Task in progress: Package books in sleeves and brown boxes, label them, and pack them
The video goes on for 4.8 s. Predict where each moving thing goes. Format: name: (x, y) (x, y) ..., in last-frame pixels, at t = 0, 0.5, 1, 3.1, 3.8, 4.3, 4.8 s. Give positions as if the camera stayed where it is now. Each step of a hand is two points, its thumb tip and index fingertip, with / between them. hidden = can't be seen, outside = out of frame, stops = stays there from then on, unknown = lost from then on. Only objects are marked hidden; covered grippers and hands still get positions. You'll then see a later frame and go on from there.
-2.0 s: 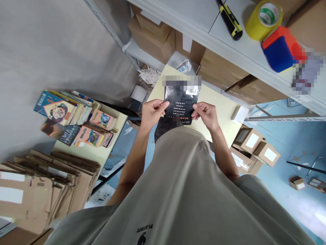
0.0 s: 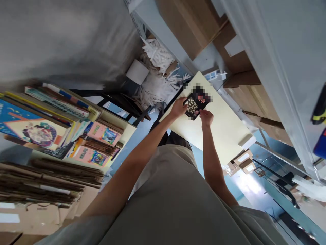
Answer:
white foam wrapping sheet: (155, 88) (155, 88) (155, 88) (143, 80) (161, 73) (159, 83) (162, 84)
left hand: (186, 105)/(188, 100) (156, 99)/(157, 98) (158, 101)/(159, 100) (139, 93)/(134, 93) (156, 92)/(152, 93) (140, 84)/(138, 92) (135, 85)/(131, 92)
right hand: (200, 108)/(203, 111) (166, 84)/(166, 84) (167, 92)/(168, 91) (147, 69)/(149, 65) (155, 85)/(156, 60) (182, 78)/(180, 82) (189, 95)/(183, 95)

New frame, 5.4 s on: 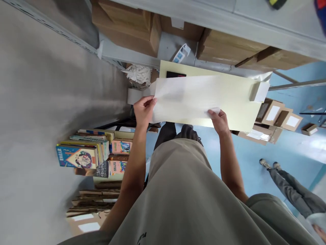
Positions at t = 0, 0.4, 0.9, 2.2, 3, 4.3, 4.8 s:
black paperback book: (176, 78) (176, 78) (176, 78) (176, 78) (182, 70) (205, 109) (204, 109)
white foam wrapping sheet: (186, 99) (210, 105) (201, 108) (201, 109) (195, 109) (194, 104) (211, 105)
left hand: (157, 97)/(155, 99) (189, 100)/(185, 95) (186, 112)/(174, 103) (172, 98)/(169, 91) (177, 72)/(171, 73) (200, 107)/(198, 108) (200, 107)/(200, 108)
right hand: (209, 110)/(210, 112) (234, 113)/(233, 114) (231, 113)/(233, 118) (179, 99)/(181, 96) (185, 88)/(182, 93) (226, 114)/(228, 116) (206, 111)/(206, 113)

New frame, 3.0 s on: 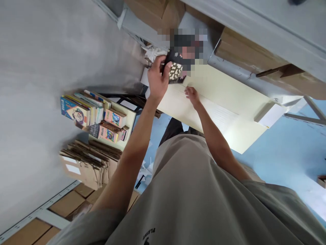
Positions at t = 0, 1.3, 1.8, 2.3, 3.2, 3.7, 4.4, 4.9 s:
black paperback book: (179, 63) (203, 113) (200, 112) (203, 109) (204, 109) (196, 106) (186, 102) (185, 103)
white foam wrapping sheet: (191, 109) (188, 102) (207, 109) (206, 107) (207, 107) (198, 104) (186, 101) (185, 103)
left hand: (171, 63)/(168, 63) (198, 109)/(196, 109) (197, 109)/(197, 110) (201, 118)/(195, 106) (210, 125)/(204, 115) unknown
right hand: (185, 84)/(184, 88) (221, 126)/(222, 130) (200, 115)/(200, 117) (197, 111)/(197, 114) (206, 106)/(211, 112) (204, 114)/(211, 103) (186, 93)/(189, 90) (189, 97)/(188, 93)

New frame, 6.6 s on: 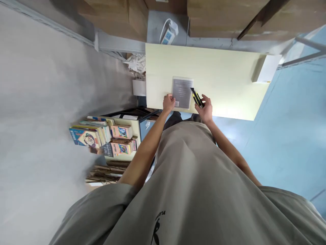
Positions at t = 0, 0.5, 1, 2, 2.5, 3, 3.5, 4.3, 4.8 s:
yellow and black utility knife: (197, 98) (175, 90) (173, 85) (172, 90) (172, 101) (171, 111) (183, 102) outside outside
left hand: (173, 98)/(173, 96) (171, 91)/(173, 83) (169, 92)/(172, 83) (170, 90)/(174, 84) (172, 92)/(174, 83) (170, 91)/(172, 82) (172, 95)/(177, 86) (173, 77)/(175, 67) (177, 102)/(173, 97)
right hand: (197, 104)/(199, 94) (172, 92)/(177, 84) (170, 88)/(176, 80) (170, 94)/(173, 86) (172, 108)/(173, 98) (172, 117)/(171, 108) (179, 107)/(184, 95) outside (187, 96)/(188, 93)

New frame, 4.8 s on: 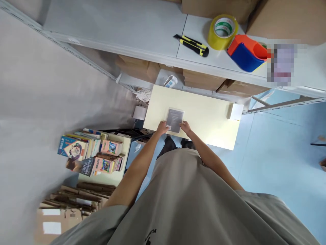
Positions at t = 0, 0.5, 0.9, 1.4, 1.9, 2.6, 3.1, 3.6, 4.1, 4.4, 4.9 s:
black paperback book: (175, 120) (188, 125) (202, 111) (194, 108) (182, 96) (172, 106) (170, 107) (169, 109) (165, 111) (159, 109) (160, 105)
white foam wrapping sheet: (175, 120) (188, 125) (201, 110) (193, 107) (182, 96) (172, 106) (170, 107) (169, 109) (165, 111) (159, 109) (160, 105)
left hand: (170, 127)/(168, 123) (187, 132)/(187, 130) (189, 110)/(191, 112) (185, 111)/(183, 111) (177, 110)/(180, 109) (156, 107)/(157, 110) (173, 114)/(172, 105) (161, 111)/(163, 110) (157, 114)/(161, 111) (156, 113)/(158, 109) unknown
right hand: (179, 123)/(180, 121) (186, 124)/(189, 124) (203, 114)/(202, 112) (196, 109)/(195, 106) (168, 105)/(173, 106) (183, 105)/(183, 108) (171, 105)/(174, 113) (177, 110)/(184, 105) (170, 114)/(174, 115) (159, 111)/(164, 114) unknown

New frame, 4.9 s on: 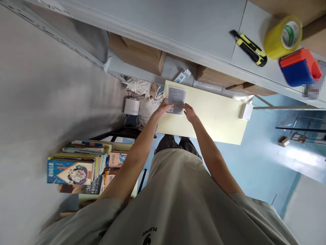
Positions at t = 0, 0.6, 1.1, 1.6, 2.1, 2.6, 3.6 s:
black paperback book: (180, 107) (178, 101) stops
white foam wrapping sheet: (180, 107) (178, 101) stops
brown cardboard box with white labels: hidden outside outside outside outside (95, 240) (201, 146)

